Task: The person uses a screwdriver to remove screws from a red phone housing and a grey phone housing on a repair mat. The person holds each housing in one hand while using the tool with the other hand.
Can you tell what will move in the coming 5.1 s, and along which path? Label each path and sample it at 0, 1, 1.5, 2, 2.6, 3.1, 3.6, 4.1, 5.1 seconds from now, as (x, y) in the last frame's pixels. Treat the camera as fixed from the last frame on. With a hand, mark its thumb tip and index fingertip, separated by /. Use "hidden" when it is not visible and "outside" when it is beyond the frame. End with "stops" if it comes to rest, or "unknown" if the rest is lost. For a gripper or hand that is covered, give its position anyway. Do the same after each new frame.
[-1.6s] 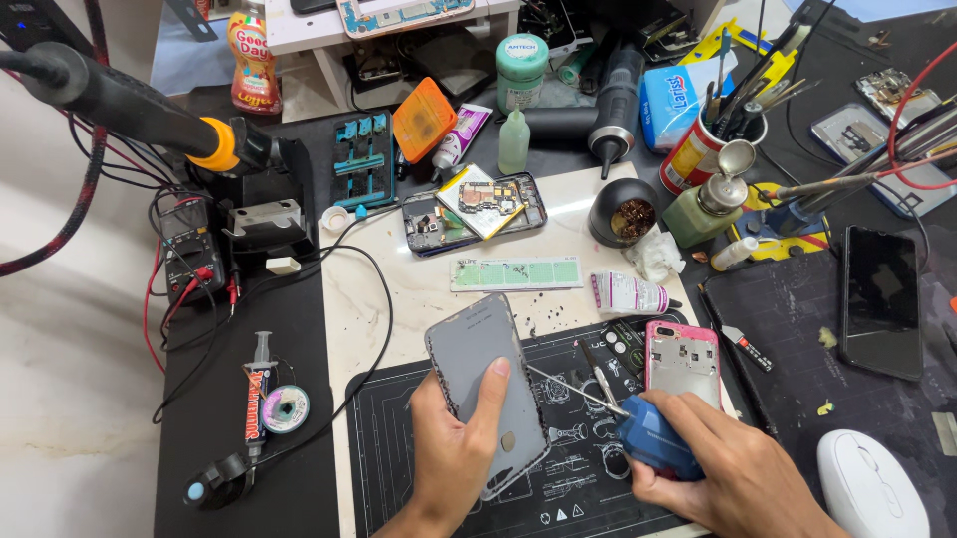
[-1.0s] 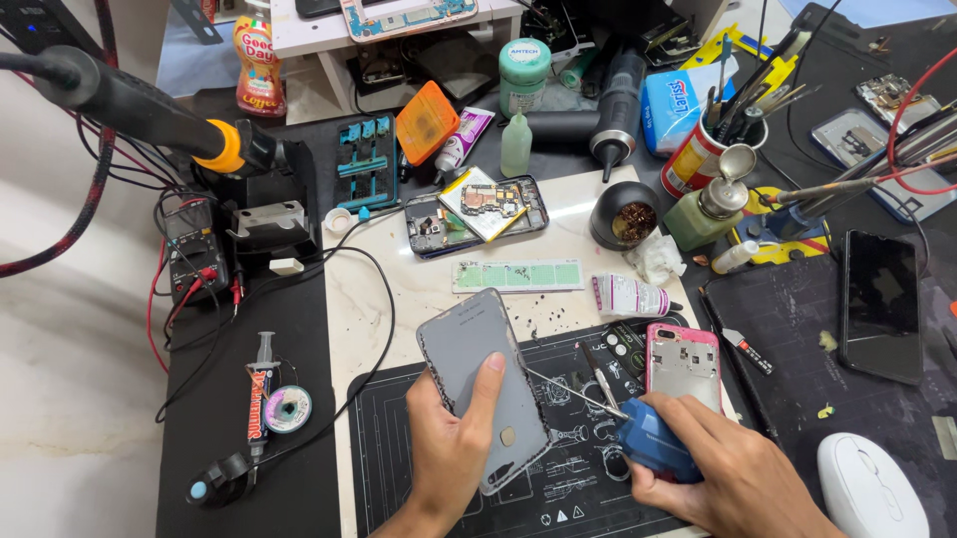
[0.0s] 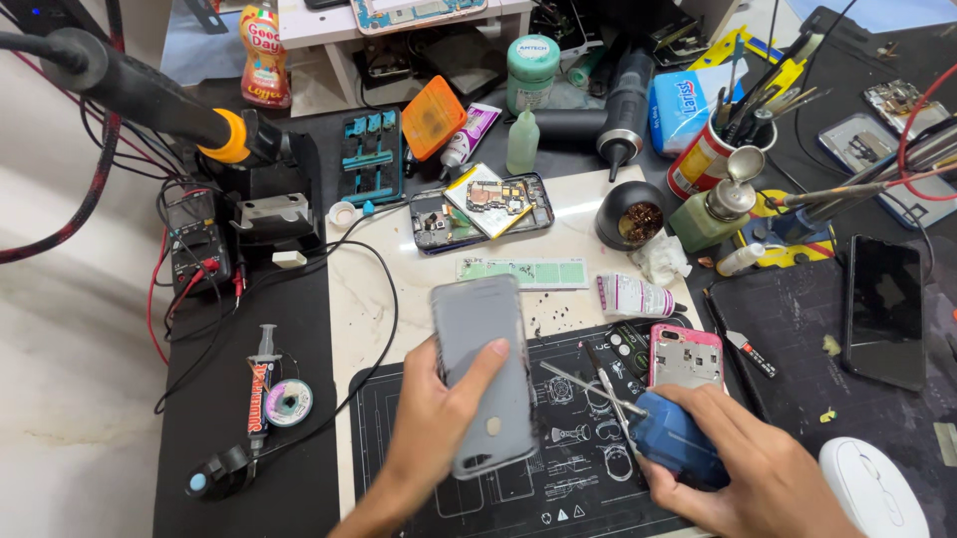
grey phone back cover: (484, 374) (603, 324) (560, 321) (556, 323) (547, 316) (558, 320) (571, 337) stops
blue electric screwdriver: (676, 438) (683, 461) (680, 430) (674, 442) (679, 441) (660, 447) (659, 453) (660, 449) (665, 446)
left hand: (505, 349)/(506, 350) (532, 254)/(573, 225) (456, 240)/(523, 241) (445, 246)/(517, 249) (432, 242)/(500, 242) (464, 253)/(514, 245) (485, 266)/(533, 256) (503, 276)/(547, 270) (497, 273)/(540, 269)
right hand: (651, 467)/(661, 393) (695, 439)/(619, 415) (652, 461)/(664, 383) (654, 470)/(659, 399) (662, 469)/(671, 401) (641, 476)/(644, 405) (643, 484)/(645, 416) (640, 478)/(647, 407) (638, 471)/(645, 399)

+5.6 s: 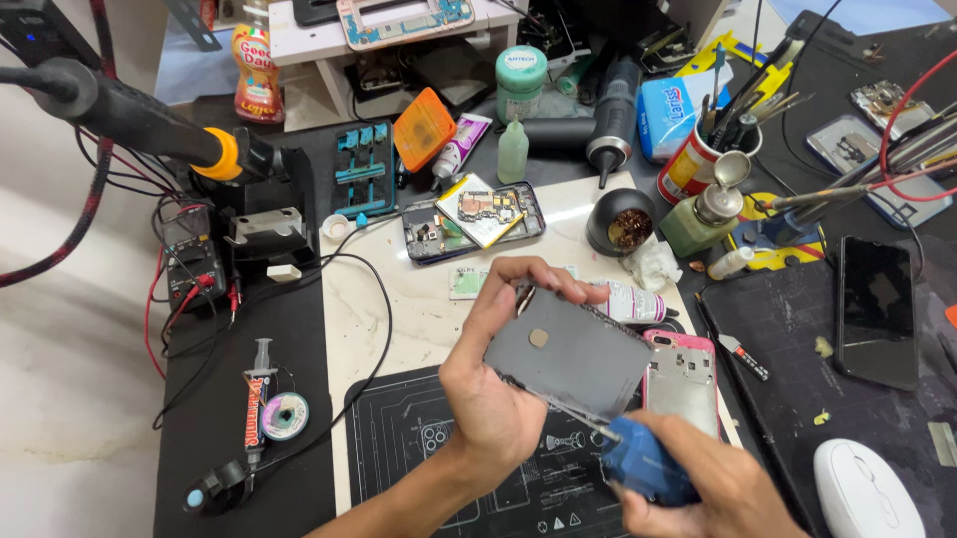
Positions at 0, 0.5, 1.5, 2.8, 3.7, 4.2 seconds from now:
grey phone back cover: (570, 351) (564, 353) (577, 359) (580, 361) (593, 373) (585, 372)
blue electric screwdriver: (648, 462) (649, 461) (654, 459) (668, 453) (665, 453) (655, 459)
left hand: (503, 292)/(546, 287) (501, 294)/(540, 287) (523, 294)/(555, 291) (516, 332)/(528, 299) (540, 349)/(550, 318) (529, 346)/(540, 316)
right hand: (633, 498)/(638, 427) (626, 490)/(633, 422) (633, 489)/(635, 414) (648, 482)/(656, 412) (641, 480)/(650, 409) (631, 485)/(641, 417)

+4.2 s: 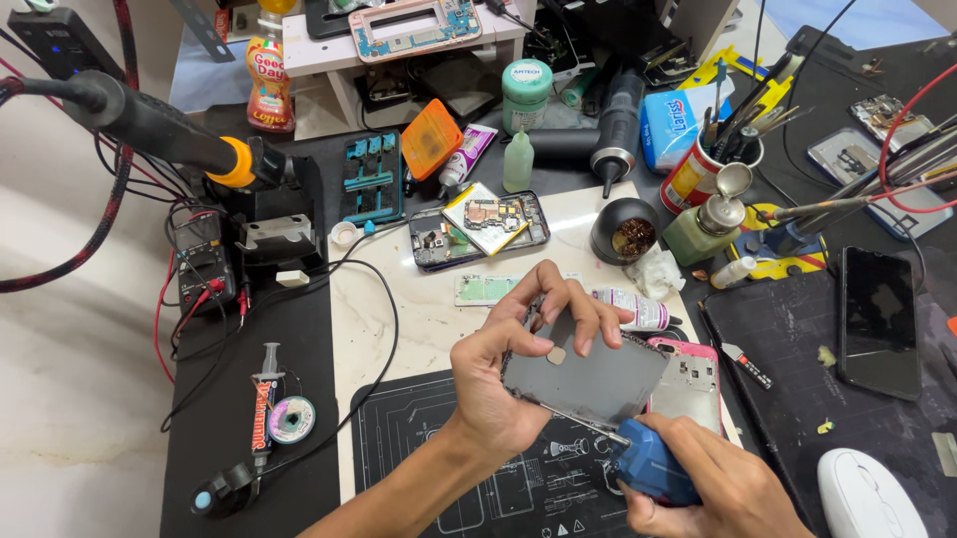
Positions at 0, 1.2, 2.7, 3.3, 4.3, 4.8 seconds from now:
grey phone back cover: (586, 374) (594, 376) (599, 383) (602, 382) (653, 438) (669, 483)
blue electric screwdriver: (656, 462) (651, 468) (651, 475) (657, 467) (715, 470) (717, 518)
left hand: (530, 348)/(541, 319) (547, 341)/(551, 324) (547, 335)/(560, 328) (552, 333)/(563, 330) (595, 442)/(600, 401) (554, 531)/(543, 517)
right hand: (633, 487)/(642, 419) (630, 495)/(637, 424) (632, 500)/(642, 432) (623, 497)/(639, 418) (702, 499)/(669, 457) outside/(676, 487)

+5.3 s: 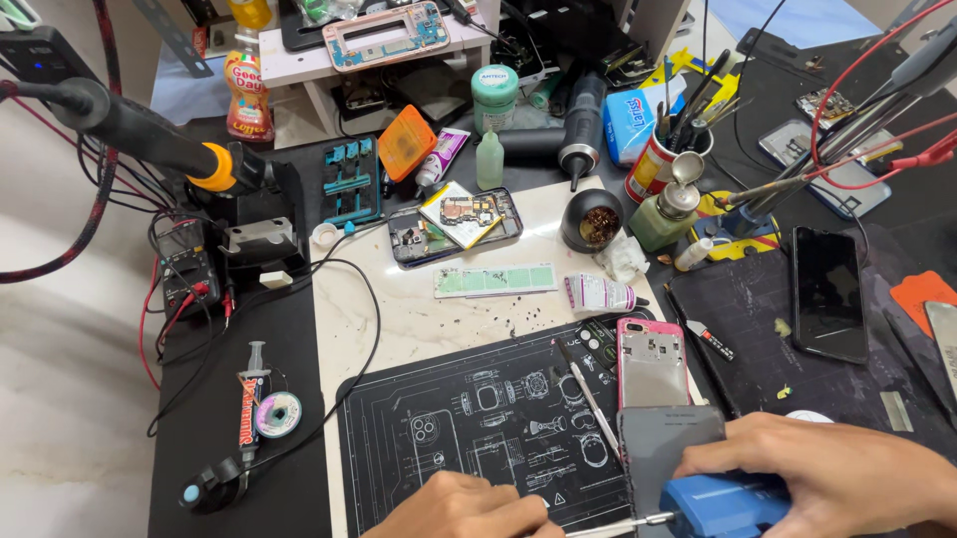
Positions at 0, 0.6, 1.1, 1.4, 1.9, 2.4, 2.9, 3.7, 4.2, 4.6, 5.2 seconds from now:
grey phone back cover: (668, 463) (669, 438) (681, 459) (718, 378) (675, 401) (819, 397) (682, 372) (479, 302) (429, 310) (427, 314) (425, 318)
blue electric screwdriver: (724, 507) (720, 478) (739, 501) (773, 403) (723, 425) (879, 419) (732, 397) (672, 403) (637, 414) stops
left hand: (540, 535)/(528, 528) (572, 501)/(547, 471) (503, 516)/(490, 518) (477, 436)/(458, 430) (583, 413)/(572, 401) (373, 375)/(376, 380) (521, 320)/(507, 301) (493, 333)/(519, 317) (471, 342)/(482, 334) (476, 345)/(478, 341) (480, 349)/(482, 353)
right hand: outside/(676, 488) outside/(686, 455) outside/(712, 467) (783, 452)/(744, 379) (710, 478)/(681, 415) (880, 481)/(809, 408) (718, 439)/(692, 374) (651, 438)/(642, 378) (610, 444)/(623, 375) stops

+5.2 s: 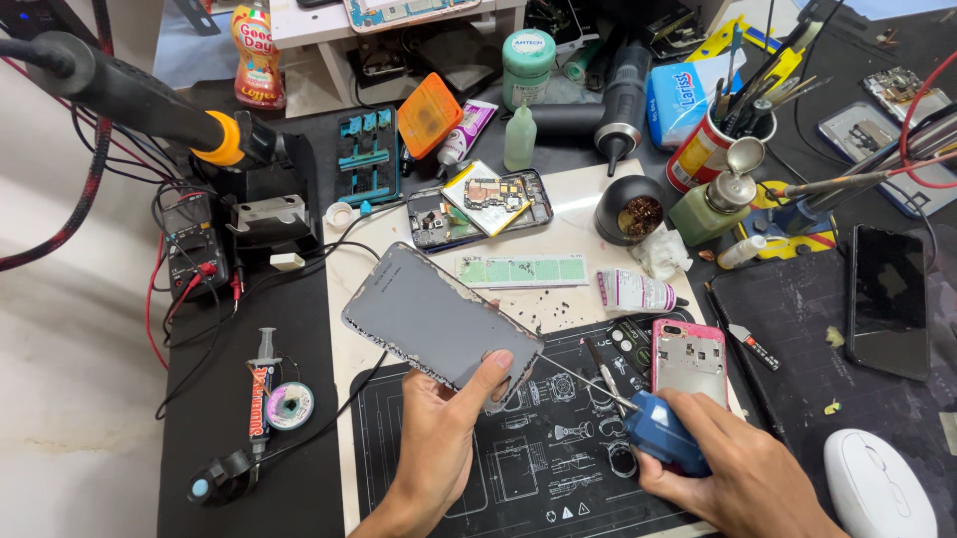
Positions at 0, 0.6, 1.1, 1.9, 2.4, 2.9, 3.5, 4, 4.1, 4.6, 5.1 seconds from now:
blue electric screwdriver: (667, 435) (665, 436) (665, 437) (664, 441) (664, 437) (661, 447) (664, 444) (655, 456) stops
left hand: (502, 360)/(504, 363) (501, 362)/(505, 362) (500, 360)/(504, 346) (496, 359)/(504, 350) (499, 365)/(502, 350) (499, 365)/(506, 356) (500, 366)/(505, 357) (499, 363)/(503, 346) (499, 364)/(498, 334) (501, 365)/(499, 335) (502, 367)/(505, 363)
right hand: (635, 460)/(658, 391) (636, 461)/(659, 391) (635, 462)/(656, 391) (642, 469)/(651, 394) (642, 465)/(656, 395) (638, 476)/(647, 403) (637, 471)/(653, 399) (635, 488)/(640, 414) (640, 478)/(647, 404) (635, 476)/(648, 403) (637, 482)/(647, 411)

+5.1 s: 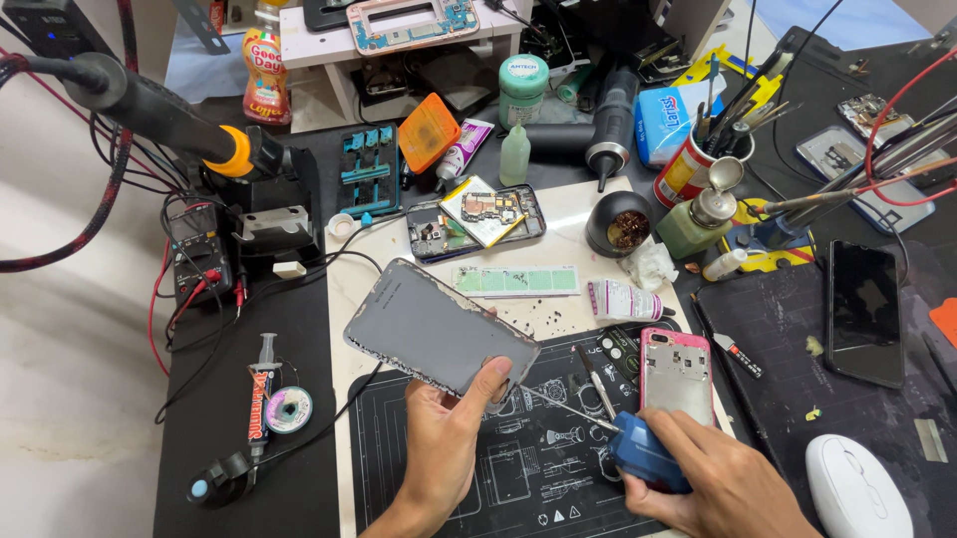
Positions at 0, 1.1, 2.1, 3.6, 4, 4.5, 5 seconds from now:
grey phone back cover: (443, 332) (472, 331) (510, 350) (520, 356) (521, 355) (523, 358) (518, 351)
blue electric screwdriver: (649, 453) (666, 441) (663, 449) stops
left hand: (499, 368)/(502, 365) (506, 372)/(514, 356) (528, 400)/(531, 387) (537, 408)/(542, 396) (538, 406)/(542, 397) (540, 408)/(545, 397) (535, 402)/(539, 391)
right hand: (629, 484)/(638, 415) (649, 476)/(658, 411) (655, 488)/(652, 415) (649, 503)/(643, 425) (654, 508)/(648, 427) (654, 510)/(646, 426) (659, 502)/(655, 420)

